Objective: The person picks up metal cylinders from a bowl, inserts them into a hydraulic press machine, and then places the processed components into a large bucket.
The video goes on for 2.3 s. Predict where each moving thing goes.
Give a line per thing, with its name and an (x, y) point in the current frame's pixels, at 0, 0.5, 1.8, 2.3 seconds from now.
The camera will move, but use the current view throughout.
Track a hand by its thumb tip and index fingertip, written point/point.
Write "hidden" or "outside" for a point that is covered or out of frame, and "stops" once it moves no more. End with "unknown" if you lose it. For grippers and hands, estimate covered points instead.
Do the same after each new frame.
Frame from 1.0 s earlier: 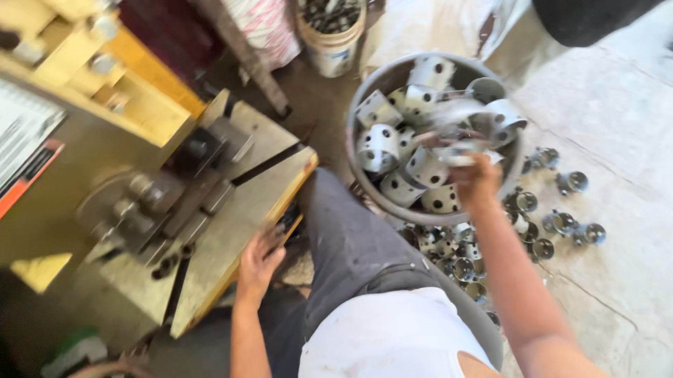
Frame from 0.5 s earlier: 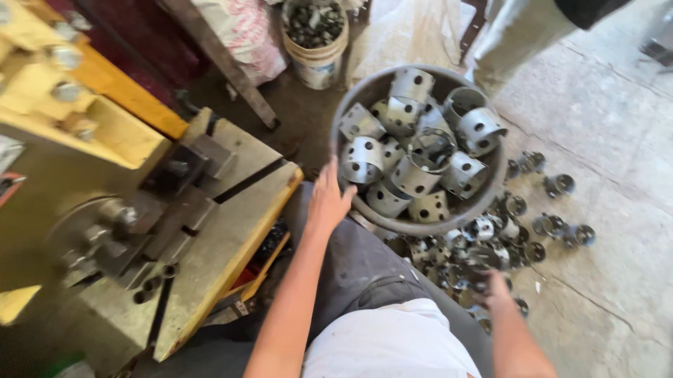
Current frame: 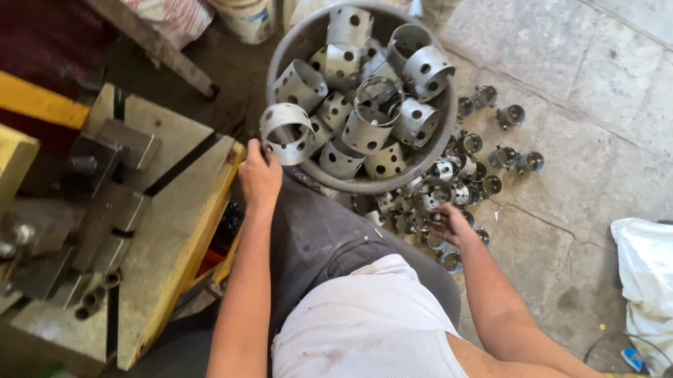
perforated metal cylinder: (287, 133) (228, 213) (77, 247) (44, 246)
left hand: (273, 151)/(265, 150) (220, 238)/(200, 235) outside (18, 307)/outside
right hand: (439, 202)/(433, 206) (385, 146)/(387, 133) (108, 242)/(62, 206) (60, 244)/(19, 208)

